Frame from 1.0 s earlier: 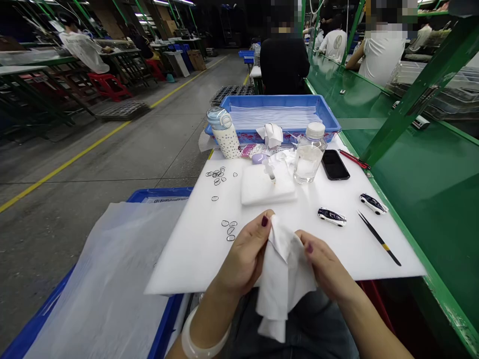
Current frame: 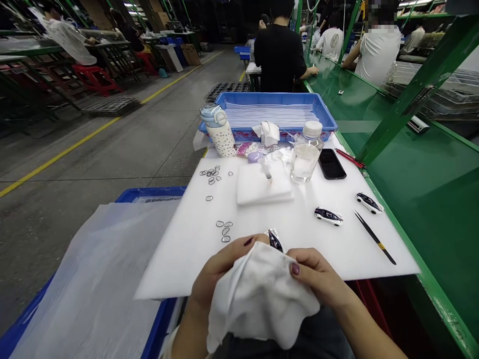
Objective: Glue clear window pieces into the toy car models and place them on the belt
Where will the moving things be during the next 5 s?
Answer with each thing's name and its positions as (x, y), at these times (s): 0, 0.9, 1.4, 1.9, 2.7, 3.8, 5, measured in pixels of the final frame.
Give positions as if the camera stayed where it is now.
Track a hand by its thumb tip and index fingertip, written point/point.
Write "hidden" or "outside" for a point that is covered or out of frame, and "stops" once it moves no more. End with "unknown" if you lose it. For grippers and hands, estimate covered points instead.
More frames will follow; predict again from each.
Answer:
white wiping cloth: (262, 297) (317, 125) (371, 130) (347, 161) (290, 237) (292, 254) (287, 249)
clear bottle with white cap: (306, 154) (301, 155) (364, 88) (341, 113) (308, 150) stops
clear black-rimmed window piece: (219, 223) (219, 223) hidden hidden (258, 245) (270, 246) hidden
left hand: (258, 232)/(247, 263) (244, 236)/(248, 241) (219, 224)/(226, 223) (219, 222)/(225, 227) (261, 246)/(267, 241) (269, 252)/(273, 244) (268, 253)/(273, 240)
right hand: (293, 265)/(289, 279) (305, 136)/(308, 115) (399, 88)/(381, 95) unknown

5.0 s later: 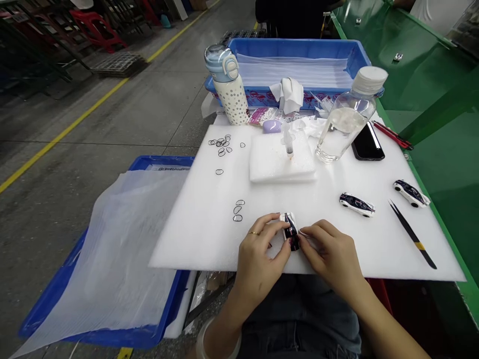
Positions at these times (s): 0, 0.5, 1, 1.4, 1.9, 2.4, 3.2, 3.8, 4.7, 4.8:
white wiping cloth: (302, 234) (309, 243) (321, 209) (329, 182) (340, 208) stops
glue syringe: (288, 142) (288, 142) (288, 142) (288, 142) (288, 142) (288, 142) (302, 140) (348, 225) (347, 230) (346, 233)
black and white toy car: (290, 231) (293, 236) (292, 234) (293, 235) (472, 257) outside hidden hidden hidden hidden
black and white toy car: (412, 193) (412, 193) (412, 193) (412, 193) (412, 193) (415, 191) (291, 237) (297, 238) stops
left hand: (284, 238)/(291, 226) (292, 247)/(301, 221) (291, 244)/(297, 221) (294, 247)/(296, 221) (289, 241)/(290, 222) (287, 250)/(293, 228) (290, 250)/(299, 229) (300, 244)/(302, 231) stops
right hand: (302, 235)/(299, 235) (314, 244)/(304, 238) (310, 247)/(301, 237) (328, 211)/(321, 195) (462, 260)/outside (408, 194)/(410, 174) (290, 150)/(288, 157) (387, 210)/(348, 248) (373, 214)/(341, 249) (372, 219)/(340, 253)

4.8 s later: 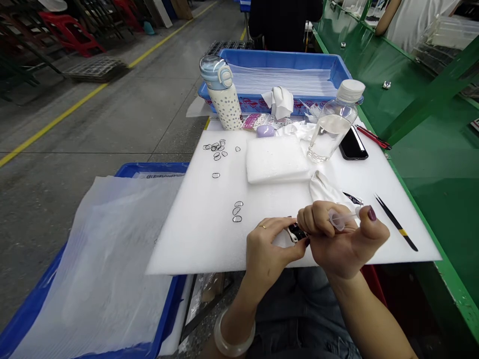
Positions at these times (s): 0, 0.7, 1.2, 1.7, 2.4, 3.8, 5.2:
white wiping cloth: (324, 187) (324, 187) (330, 202) (353, 206) (385, 200) (295, 239) (315, 219)
glue syringe: (341, 219) (275, 147) stops
clear black-rimmed window piece: (239, 204) (239, 204) hidden hidden (269, 219) (283, 233) (264, 232)
left hand: (301, 238)/(299, 225) (297, 245)/(302, 225) (239, 202)/(242, 199) (263, 217)/(269, 225) (269, 218)/(266, 218) (285, 232)/(285, 226) (263, 231)/(265, 225)
right hand: (360, 201)/(337, 237) (325, 156)/(329, 170) (321, 181)/(320, 185) (331, 170)/(340, 185) (398, 144)/(389, 172) (302, 243)/(293, 240) (314, 222)/(309, 225)

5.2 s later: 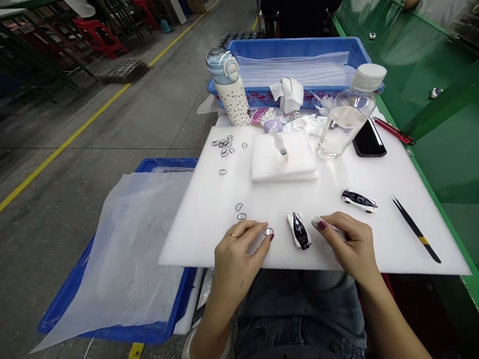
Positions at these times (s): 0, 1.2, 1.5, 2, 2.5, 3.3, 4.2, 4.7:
white wiping cloth: (320, 223) (322, 275) (365, 253) (291, 248) (329, 228) (315, 230) (323, 245) (326, 192)
clear black-rimmed window piece: (268, 231) (292, 248) (277, 245) (285, 241) (291, 238) hidden hidden hidden
left hand: (266, 231)/(269, 225) (290, 247)/(294, 241) (278, 243)/(280, 237) (283, 248)/(283, 241) (295, 241)/(295, 234) (292, 235)/(298, 224) (297, 239)/(304, 226) (286, 228)/(290, 214)
right hand: (320, 224)/(314, 227) (295, 249)/(298, 264) (415, 221)/(411, 242) (295, 257)/(280, 251) (335, 230)/(328, 229) (310, 230)/(307, 231) (314, 248)/(306, 241) (302, 226)/(297, 201)

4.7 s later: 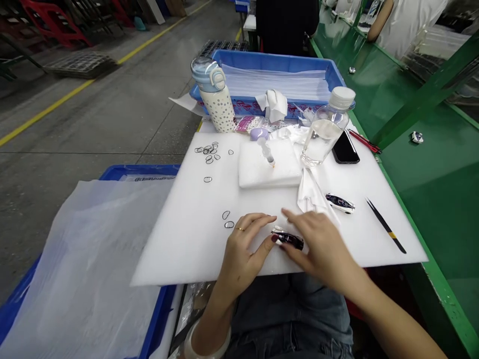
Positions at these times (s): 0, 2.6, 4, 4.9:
glue syringe: (266, 152) (266, 152) (325, 216) (337, 230)
left hand: (273, 232)/(277, 218) (283, 241)/(288, 235) (291, 256)/(294, 238) (294, 251)/(293, 241)

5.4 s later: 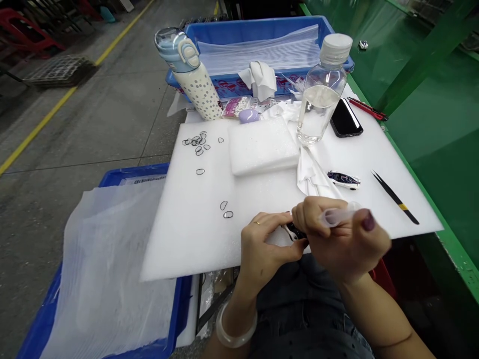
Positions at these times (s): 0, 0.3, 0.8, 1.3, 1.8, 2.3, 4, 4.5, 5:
white wiping cloth: (313, 175) (314, 179) (315, 184) (328, 183) (360, 186) (396, 191) hidden hidden (351, 173)
clear bottle with white cap: (323, 92) (323, 92) (323, 92) (323, 92) (323, 92) (323, 92) hidden (305, 80) (305, 80)
glue syringe: (335, 215) (320, 133) (269, 137) stops
black and white toy car: (295, 231) (297, 234) (285, 219) stops
clear black-rimmed window piece: (228, 214) (228, 214) (228, 214) (228, 212) (229, 222) (232, 219) (263, 226) (263, 222) (261, 228)
left hand: (299, 234)/(297, 226) (302, 244)/(299, 223) (288, 233)/(295, 214) (225, 212)/(230, 205) (228, 223)/(231, 224) (228, 220)/(232, 221) (259, 232)/(270, 225) (252, 229)/(266, 220) (248, 227)/(260, 224)
right hand: (364, 210)/(335, 243) (344, 73)/(295, 159) (307, 142)/(307, 149) (340, 146)/(343, 164) (413, 152)/(392, 170) (440, 165)/(436, 181) unknown

